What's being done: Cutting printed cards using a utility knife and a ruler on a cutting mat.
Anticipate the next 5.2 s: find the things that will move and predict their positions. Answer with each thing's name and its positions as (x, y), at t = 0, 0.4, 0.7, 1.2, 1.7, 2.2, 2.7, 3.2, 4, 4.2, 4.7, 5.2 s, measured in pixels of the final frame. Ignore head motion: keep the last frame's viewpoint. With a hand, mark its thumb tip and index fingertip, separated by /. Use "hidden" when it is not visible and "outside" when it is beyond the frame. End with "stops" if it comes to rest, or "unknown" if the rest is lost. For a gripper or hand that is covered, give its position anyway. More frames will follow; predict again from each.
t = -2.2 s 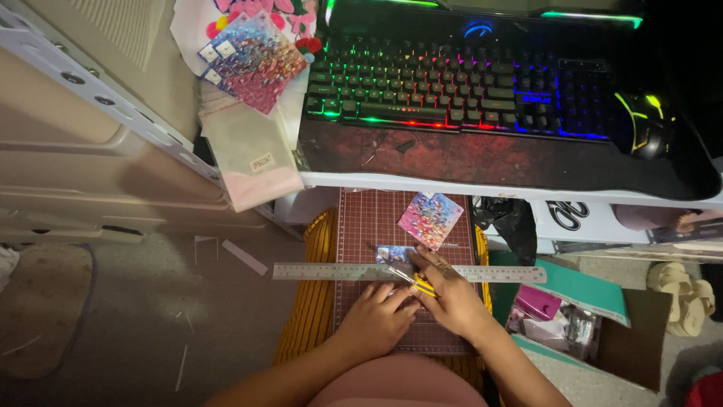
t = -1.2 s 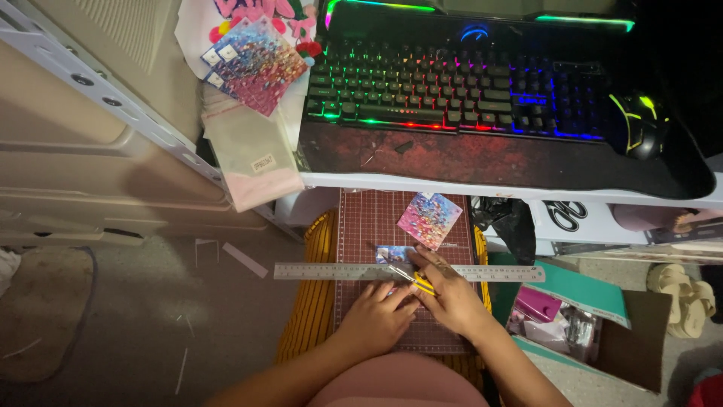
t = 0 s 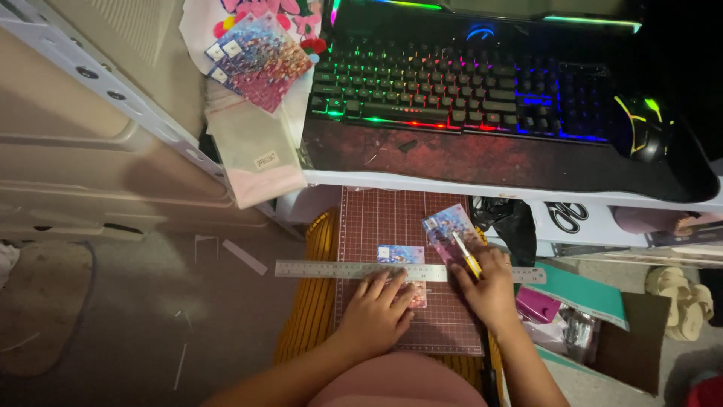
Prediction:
yellow utility knife: (468, 257) (450, 248) (480, 247) (483, 254) (483, 254) (483, 254) (483, 253) (483, 254) (482, 253) (482, 253) (427, 259) (422, 257)
right hand: (454, 268)/(468, 244) (444, 256)/(453, 239) (469, 254)/(486, 257) (469, 265)/(482, 264) (469, 266)/(483, 267) (469, 264)/(482, 266) (470, 264)/(479, 258) (468, 265)/(479, 266) (469, 267)/(485, 271) (469, 267)/(486, 273) (427, 272)/(423, 255) (421, 267)/(424, 264)

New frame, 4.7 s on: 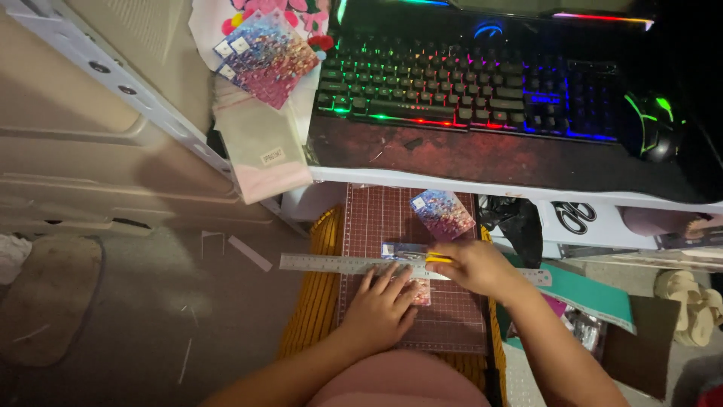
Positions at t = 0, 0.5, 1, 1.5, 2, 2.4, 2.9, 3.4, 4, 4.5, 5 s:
yellow utility knife: (432, 257) (426, 255) (439, 258) (460, 262) (462, 261) (454, 267) (442, 285) (442, 296) (445, 294) (478, 280) (479, 281)
metal ruler: (415, 269) (414, 269) (415, 268) (416, 269) (416, 272) (413, 272) (397, 288) (398, 302) (399, 302) (395, 299) (390, 300)
colorful printed card: (406, 274) (406, 273) (406, 274) (405, 275) (407, 280) (401, 276) (370, 262) (367, 238) outside (268, 9) (268, 9)
left hand: (417, 311)/(418, 285) (417, 311)/(417, 284) (417, 311)/(418, 285) (416, 311)/(417, 285) (416, 272)/(410, 275) (402, 255)/(368, 203) (360, 245)/(341, 209) (343, 210)/(341, 229) outside/(233, 11) (450, 229)/(428, 196) (436, 230)/(416, 191)
right hand: (431, 270)/(427, 253) (425, 265)/(428, 262) (437, 266)/(437, 259) (460, 270)/(453, 254) (457, 272)/(468, 284) (449, 278)/(459, 288) (438, 296)/(443, 299) (438, 306)/(438, 308) (440, 304)/(446, 309) (472, 280)/(459, 274) (474, 281)/(459, 275)

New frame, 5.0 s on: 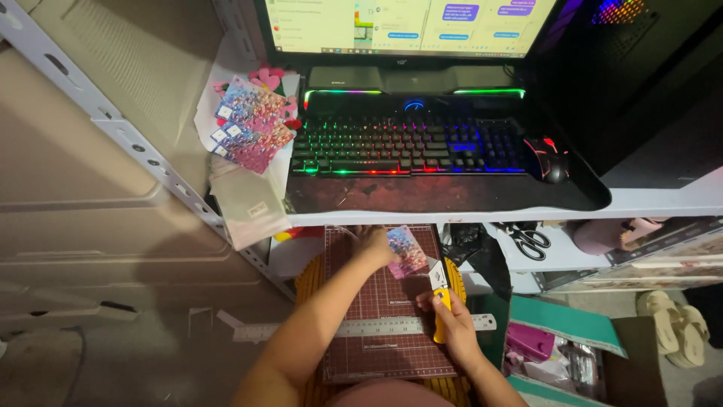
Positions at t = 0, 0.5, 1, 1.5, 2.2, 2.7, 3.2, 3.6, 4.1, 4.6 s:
yellow utility knife: (441, 298) (441, 296) (441, 295) (451, 303) (464, 318) stops
metal ruler: (367, 328) (368, 326) (368, 326) (365, 327) (368, 338) (365, 345) stops
colorful printed card: (403, 251) (401, 250) (380, 255) (365, 283) (375, 298) (378, 310) stops
left hand: (401, 262)/(381, 232) (391, 246)/(385, 234) (373, 231)/(372, 229) (352, 261)/(356, 260) (361, 275)/(356, 259) (393, 352)/(388, 301) (395, 343)/(391, 301) stops
right hand: (436, 298)/(424, 296) (435, 297)/(424, 296) (428, 298)/(426, 300) (443, 315)/(451, 305) (449, 329)/(458, 328) (448, 333)/(456, 326) (446, 331)/(452, 320) stops

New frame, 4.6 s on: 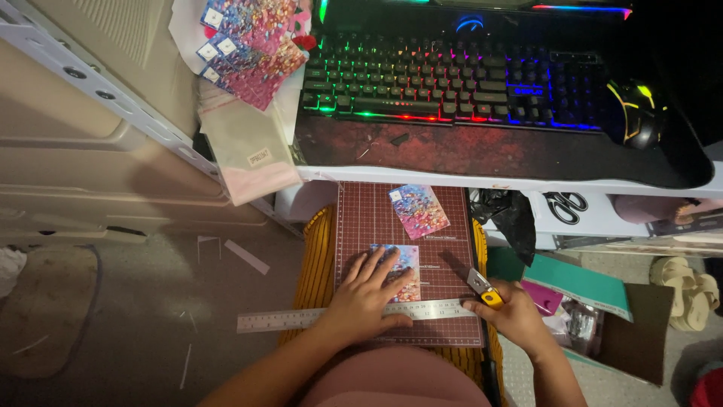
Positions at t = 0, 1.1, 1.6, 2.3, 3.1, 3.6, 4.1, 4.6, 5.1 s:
yellow utility knife: (486, 292) (485, 267) (483, 263) (483, 258) (429, 258) (428, 258) (429, 250) (412, 253) (407, 255)
metal ruler: (374, 314) (380, 282) (381, 280) (384, 271) stops
left hand: (413, 323)/(413, 270) (400, 288)/(408, 276) (394, 288)/(410, 254) (396, 292)/(405, 268) (398, 301)/(407, 270) (389, 305)/(403, 274) stops
right hand: (467, 304)/(472, 295) (466, 287)/(481, 282) (464, 280)/(479, 284) (463, 275)/(479, 274) (417, 283)/(422, 266) (418, 275)/(414, 258) (416, 267)/(419, 261) (413, 264)/(426, 258) (410, 264)/(420, 259)

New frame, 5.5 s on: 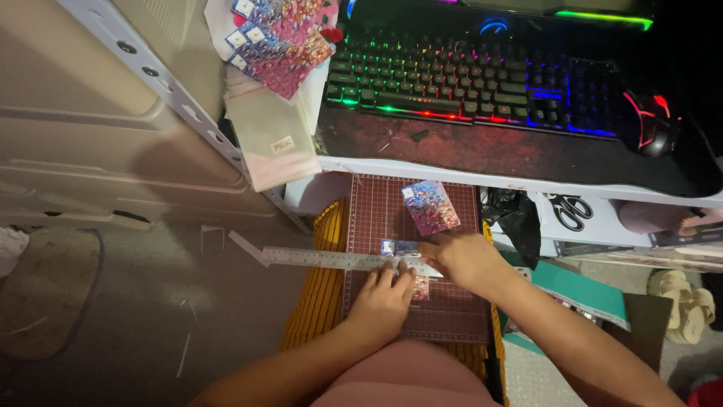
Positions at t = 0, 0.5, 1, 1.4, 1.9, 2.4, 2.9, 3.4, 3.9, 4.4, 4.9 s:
yellow utility knife: (420, 254) (446, 258) (464, 251) (451, 263) (439, 278) (438, 287) (427, 283) (442, 263) (484, 276) (489, 276) (487, 281)
metal ruler: (398, 265) (398, 264) (396, 265) (396, 267) (388, 279) (382, 300) (388, 304) (381, 297) (379, 294) (378, 293) (376, 301)
colorful printed card: (404, 269) (404, 269) (405, 270) (404, 269) (384, 258) (361, 235) (302, 44) (289, 29) stops
colorful printed card: (430, 207) (430, 207) (430, 207) (430, 207) (430, 207) (430, 207) (430, 207) (431, 207) (423, 199) (404, 231) (407, 251)
left hand: (400, 298)/(412, 269) (397, 304)/(412, 270) (409, 255)/(403, 241) (397, 246)/(369, 199) (374, 240)/(353, 198) (342, 218)/(343, 206) (261, 57)/(262, 24) (424, 214)/(409, 185) (410, 198)/(410, 184) (392, 219)/(397, 203) (431, 280)/(425, 237)
right hand: (425, 259)/(426, 254) (451, 263)/(453, 260) (445, 262)/(454, 252) (441, 273)/(447, 264) (430, 292)/(430, 277) (431, 303)/(429, 286) (425, 299)/(422, 283) (439, 279)/(444, 259) (479, 289)/(488, 280) (481, 287)/(485, 279) (479, 291)/(485, 288)

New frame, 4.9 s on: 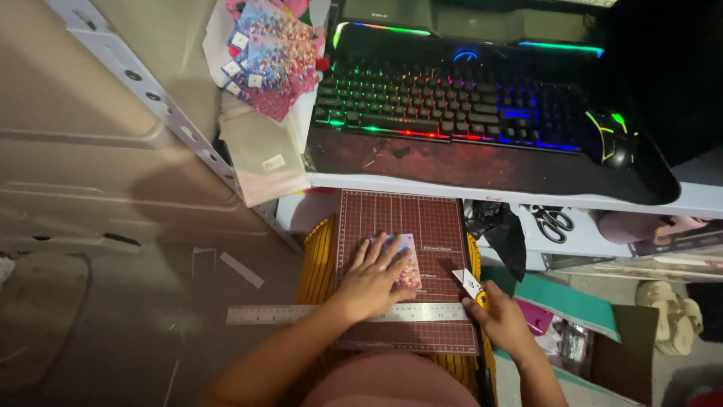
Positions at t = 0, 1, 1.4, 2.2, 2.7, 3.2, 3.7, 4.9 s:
yellow utility knife: (474, 289) (473, 292) (473, 292) (476, 286) (473, 260) (471, 255) (469, 256) (415, 252)
metal ruler: (367, 313) (361, 312) (361, 311) (363, 299) (372, 276) (372, 269) stops
colorful printed card: (396, 262) (396, 274) stops
left hand: (418, 288)/(412, 248) (414, 309)/(411, 261) (414, 307)/(411, 261) (427, 303)/(414, 259) (414, 296)/(412, 267) (410, 294)/(411, 271) (396, 303)/(414, 278) (412, 296)/(415, 272)
right hand: (467, 299)/(472, 297) (464, 302)/(473, 301) (463, 302)/(473, 301) (465, 295)/(476, 296) (463, 272)/(472, 267) (463, 267)/(473, 260) (461, 267)/(474, 254) (418, 254)/(410, 243)

